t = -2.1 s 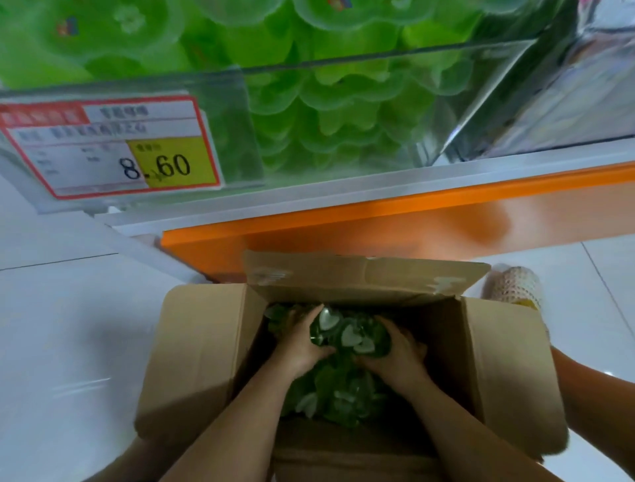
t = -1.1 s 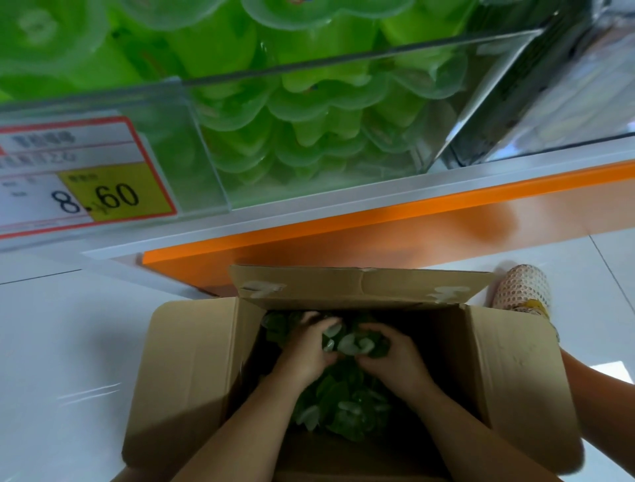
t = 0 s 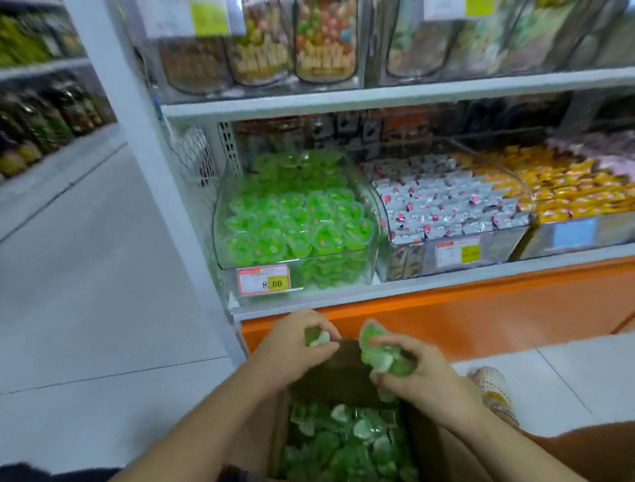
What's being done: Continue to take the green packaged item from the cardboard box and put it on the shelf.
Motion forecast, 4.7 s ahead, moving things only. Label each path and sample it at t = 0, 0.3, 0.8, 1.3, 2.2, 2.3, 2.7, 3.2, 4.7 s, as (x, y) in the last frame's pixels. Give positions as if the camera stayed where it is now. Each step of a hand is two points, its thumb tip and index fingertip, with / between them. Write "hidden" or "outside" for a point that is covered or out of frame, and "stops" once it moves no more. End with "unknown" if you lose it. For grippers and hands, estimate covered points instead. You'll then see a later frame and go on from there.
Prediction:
green jelly cup: (317, 338) (267, 242) (256, 198) (230, 209) (229, 200) (234, 201) (239, 160) (241, 172) (234, 170)
bunch of green jelly cups: (385, 354) (362, 230) (319, 207) (313, 197) stops
left hand: (344, 346)/(343, 343) (295, 244)/(292, 231) (273, 195)/(272, 181) (269, 212)/(221, 155) (225, 208)/(216, 181) (228, 206)/(223, 178) (232, 197)/(223, 160) (228, 203)/(227, 172) (231, 209)/(232, 185)
right hand: (371, 379)/(365, 344) (347, 261)/(340, 224) (316, 226)/(304, 201) (275, 225)/(261, 196) (233, 218)/(230, 176) (239, 215)/(229, 184) (247, 172)/(245, 156) (251, 179)/(246, 173) (303, 215)/(297, 192)

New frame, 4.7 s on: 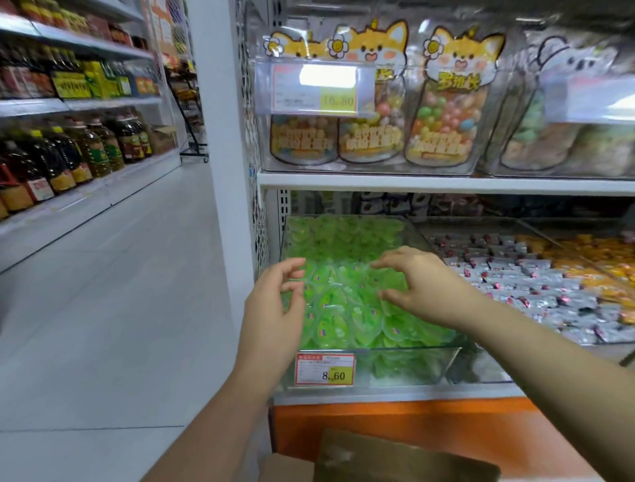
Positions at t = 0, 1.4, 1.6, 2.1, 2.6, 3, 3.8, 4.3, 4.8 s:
green heart-shaped jelly cup: hidden (318, 255) (314, 238) (310, 241) (301, 244) stops
green jelly cup: hidden hidden hidden hidden hidden hidden (339, 280) (339, 239) (327, 242)
left hand: (301, 282)/(310, 258) (302, 270)/(302, 259) (300, 276)/(306, 253) (296, 280)/(307, 259) (297, 279)/(308, 257) (315, 289)/(327, 272) (337, 281)/(331, 261) (330, 271)/(330, 243) (306, 268)/(315, 246)
right hand: (374, 294)/(366, 265) (318, 263)/(327, 259) (319, 239)/(326, 234) (308, 238)/(309, 233) (325, 231)/(319, 216) (386, 316)/(374, 261) (339, 278)/(345, 269) (344, 232)/(347, 231) (333, 245)/(329, 236)

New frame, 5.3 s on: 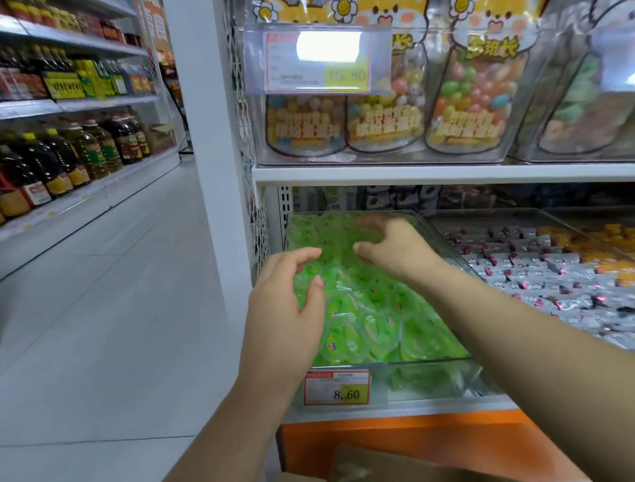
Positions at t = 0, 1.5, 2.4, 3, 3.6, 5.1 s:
green jelly cup: hidden (375, 295) (367, 239) (380, 260) hidden hidden
left hand: (319, 276)/(329, 249) (369, 287)/(366, 266) (323, 277)/(335, 253) (354, 349)/(376, 344) outside outside
right hand: (354, 243)/(353, 219) (363, 322)/(359, 262) (351, 247)/(358, 226) (407, 326)/(402, 302) outside outside

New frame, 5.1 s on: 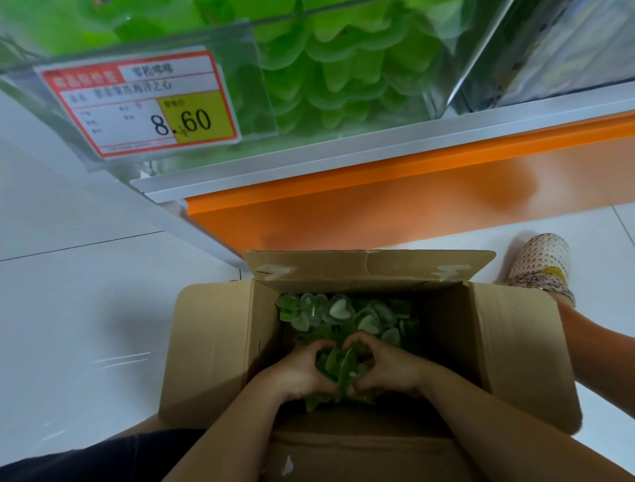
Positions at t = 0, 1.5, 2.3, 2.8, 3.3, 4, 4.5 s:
bunch of green jelly cups: (332, 365) hidden outside hidden hidden hidden hidden
green jelly cup: (354, 365) hidden hidden hidden hidden outside outside

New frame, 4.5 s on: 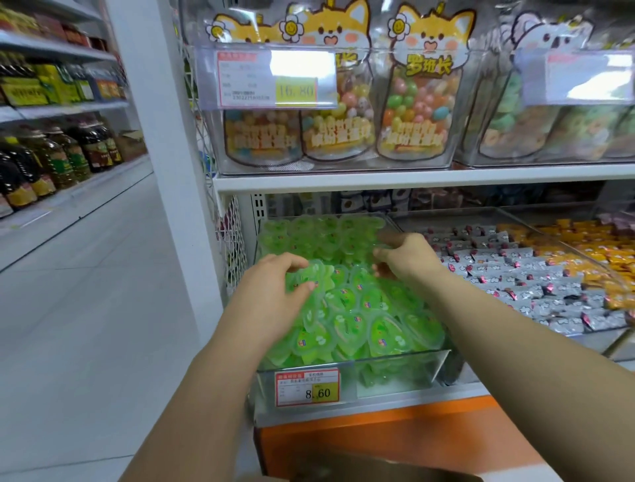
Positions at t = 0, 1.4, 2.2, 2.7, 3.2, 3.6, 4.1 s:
green heart-shaped jelly cup: (311, 277) (370, 263) (456, 256) (419, 220) (393, 237) (399, 233) (404, 236)
left hand: (313, 279)/(309, 258) (348, 266)/(352, 238) (450, 290)/(449, 234) (421, 239)/(404, 207) (400, 246)/(374, 224) (399, 240)/(379, 212) (349, 291)/(329, 254)
right hand: (375, 253)/(377, 242) (380, 256)/(392, 258) (448, 243)/(449, 249) (442, 253)/(443, 243) (434, 266)/(435, 254) (431, 267)/(433, 255) (428, 274)/(430, 261)

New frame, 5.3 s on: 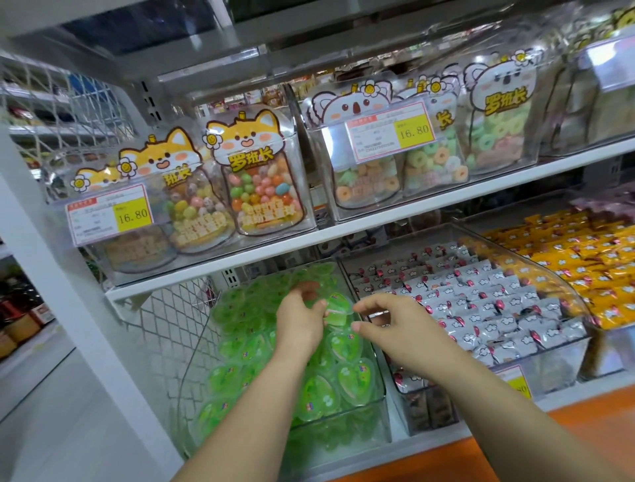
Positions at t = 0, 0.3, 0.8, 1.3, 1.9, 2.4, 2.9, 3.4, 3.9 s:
left hand: (319, 298)/(317, 284) (314, 300)/(315, 291) (303, 306)/(303, 292) outside outside outside outside outside outside
right hand: (348, 320)/(348, 307) (348, 320)/(347, 309) (354, 323)/(349, 310) outside outside outside outside outside outside

